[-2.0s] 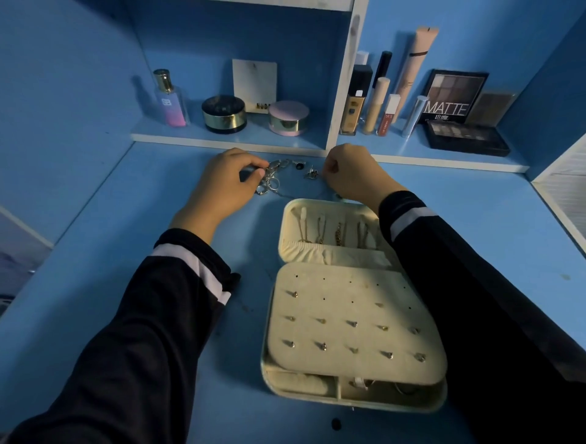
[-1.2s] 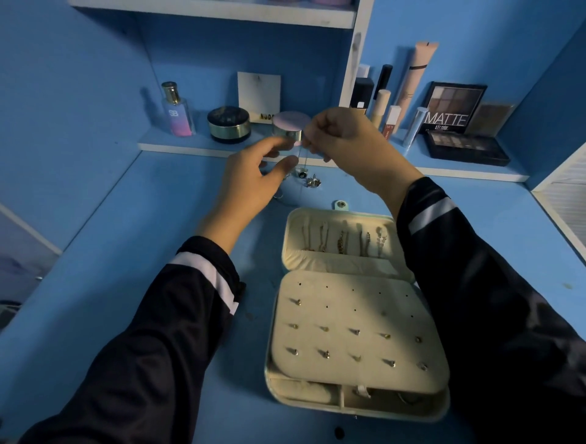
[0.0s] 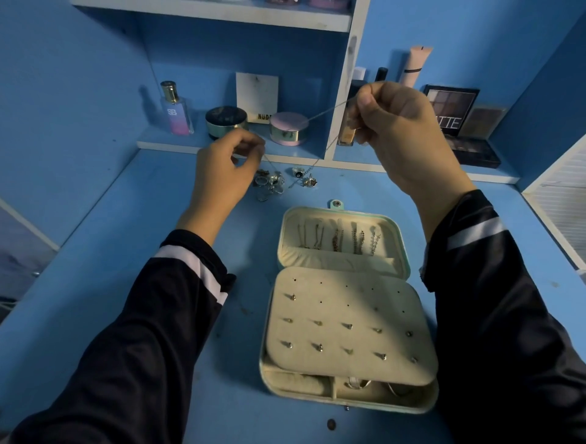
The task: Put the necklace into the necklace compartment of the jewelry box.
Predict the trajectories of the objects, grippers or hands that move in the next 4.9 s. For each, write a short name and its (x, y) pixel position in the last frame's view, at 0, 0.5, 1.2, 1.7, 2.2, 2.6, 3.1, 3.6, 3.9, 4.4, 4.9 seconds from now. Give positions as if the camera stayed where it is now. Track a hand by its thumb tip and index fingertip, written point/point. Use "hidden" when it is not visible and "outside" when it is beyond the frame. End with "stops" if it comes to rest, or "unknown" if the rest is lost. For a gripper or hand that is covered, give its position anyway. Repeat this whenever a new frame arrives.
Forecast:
thin silver necklace with heart pendant: (302, 170) (318, 174) (331, 182) (357, 196) (378, 222) (369, 260) (344, 252) (343, 250) (342, 250) (341, 245) (334, 247)
left hand: (259, 145)/(262, 145) (261, 144)/(262, 143) (287, 132)/(290, 128) (322, 134)/(326, 123) (367, 131)/(373, 122) (348, 200)/(358, 194) (323, 230)/(330, 223) (359, 215)/(357, 208) (352, 217)/(356, 210) (331, 208)/(335, 207) (308, 209)/(315, 207)
right hand: (361, 99)/(353, 110) (379, 87)/(374, 97) (422, 70)/(411, 84) (461, 53)/(448, 68) (505, 56)/(491, 78) (407, 166)/(406, 177) (364, 211)/(363, 212) (360, 206)/(354, 204) (356, 204)/(353, 202) (360, 199)/(358, 196) (351, 213)/(334, 213)

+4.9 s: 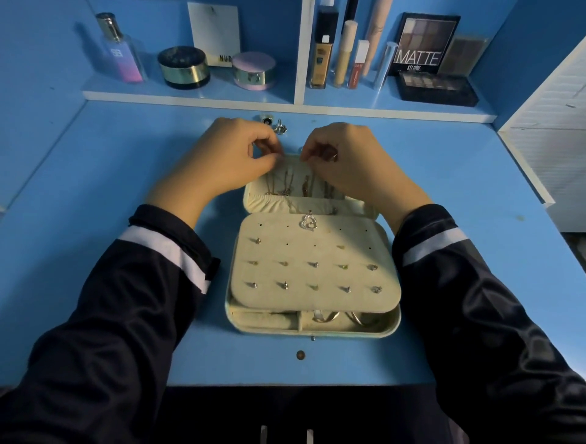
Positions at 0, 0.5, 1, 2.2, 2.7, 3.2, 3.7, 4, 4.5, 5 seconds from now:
thin silver necklace with heart pendant: (305, 194) (304, 196) (304, 195) (304, 196) (303, 198) (303, 206) (310, 153) (314, 141) (318, 139) (310, 143)
left hand: (276, 154)/(283, 153) (279, 158)/(285, 155) (275, 157)/(280, 153) (275, 162)/(283, 163) (278, 174)/(291, 162) (285, 176)/(293, 164) (292, 156)/(300, 142) (320, 165)/(320, 148) (316, 161)/(316, 157) (277, 165)/(283, 160)
right hand: (321, 157)/(303, 158) (319, 155)/(302, 159) (317, 156)/(301, 161) (321, 164)/(300, 170) (312, 179)/(303, 175) (311, 221)/(301, 211) (317, 147)/(320, 145) (321, 129)/(322, 131) (330, 117)/(333, 120) (344, 108)/(344, 113)

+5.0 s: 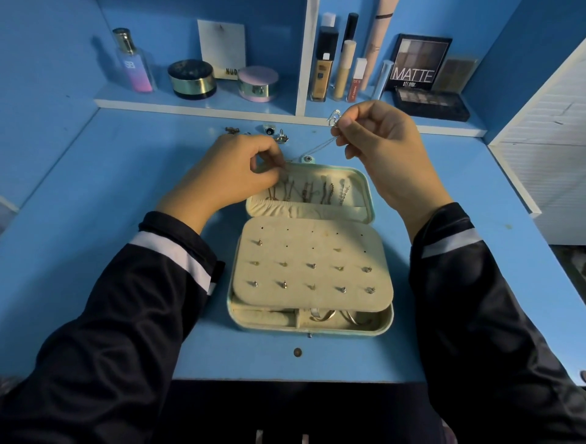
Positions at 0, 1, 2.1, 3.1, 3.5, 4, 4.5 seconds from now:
thin silver necklace with heart pendant: (309, 152) (302, 166) (291, 193) stops
left hand: (278, 172)/(284, 167) (285, 183)/(294, 172) (277, 182)/(277, 182) (282, 185)/(284, 190) (283, 187)/(282, 196) (280, 185)/(280, 191) (276, 183)/(275, 190)
right hand: (342, 121)/(342, 125) (311, 159)/(309, 154) (303, 192)/(294, 193) (303, 196)/(295, 199) (306, 196)/(297, 201) (303, 194)/(295, 197) (298, 194)/(289, 199)

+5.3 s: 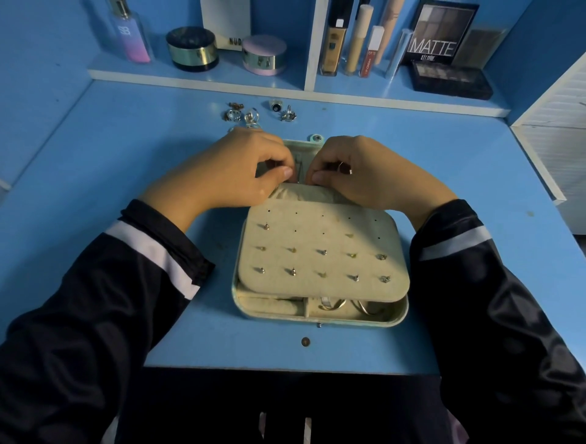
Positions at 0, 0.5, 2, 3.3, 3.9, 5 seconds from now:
short dark metal chain necklace: (235, 105) (235, 105) (234, 104) (241, 91) (246, 85) (281, 68)
left hand: (287, 169)/(289, 181) (284, 167)/(284, 178) (223, 100)/(232, 97) (239, 71)/(242, 74) (244, 61)/(247, 60) (252, 47)/(260, 48)
right hand: (317, 176)/(312, 183) (306, 177)/(298, 181) (306, 109)/(299, 108) (245, 92)/(246, 88) (251, 94)/(252, 94) (294, 39)/(292, 43)

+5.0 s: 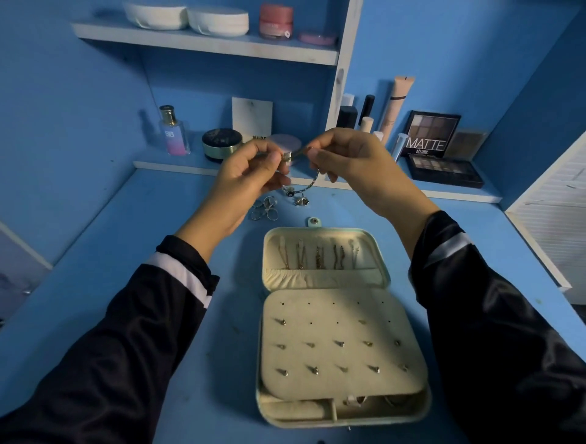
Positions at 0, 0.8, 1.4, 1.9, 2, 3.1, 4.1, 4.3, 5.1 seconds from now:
short dark metal chain necklace: (300, 179) (344, 231) (319, 270) (301, 261) (300, 258) (288, 254) (292, 255) (294, 249) (300, 252)
left hand: (276, 157)/(283, 158) (333, 205)/(332, 197) (289, 260)/(292, 256) (274, 238)/(277, 236) (273, 235)/(275, 234) (271, 243)/(271, 243) (280, 237)/(284, 234) (286, 232)/(290, 226) (296, 259)/(302, 246)
right hand: (310, 153)/(309, 156) (339, 191)/(337, 189) (318, 259)/(316, 256) (301, 238)/(299, 238) (299, 234)/(297, 234) (296, 238)/(291, 237) (306, 264)/(304, 263) (304, 241)/(303, 240) (306, 237)/(303, 231)

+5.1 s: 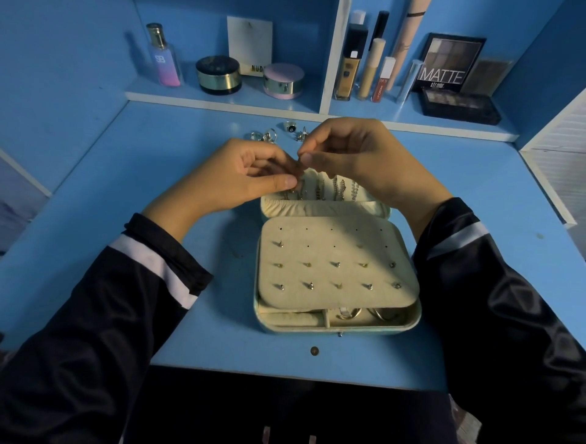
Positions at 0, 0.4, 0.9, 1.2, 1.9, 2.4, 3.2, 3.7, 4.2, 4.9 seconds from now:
short dark metal chain necklace: (299, 179) (294, 189) (293, 194) (292, 196) (291, 195) (292, 194) (288, 192) (288, 192) (288, 192) (295, 189)
left hand: (295, 186)/(301, 173) (282, 193)/(289, 177) (283, 190)/(286, 188) (282, 192)/(283, 196) (282, 193)/(285, 194) (283, 198)/(286, 197) (281, 199)/(282, 199) (280, 196)/(279, 199) (283, 199)/(283, 198) (286, 196)/(285, 193)
right hand: (305, 163)/(303, 156) (301, 183)/(297, 176) (303, 192)/(299, 189) (302, 194)/(293, 194) (300, 196)/(293, 195) (302, 199)/(296, 194) (298, 201)/(289, 198) (299, 201)/(293, 196) (299, 201)/(291, 197) (305, 201)/(299, 191)

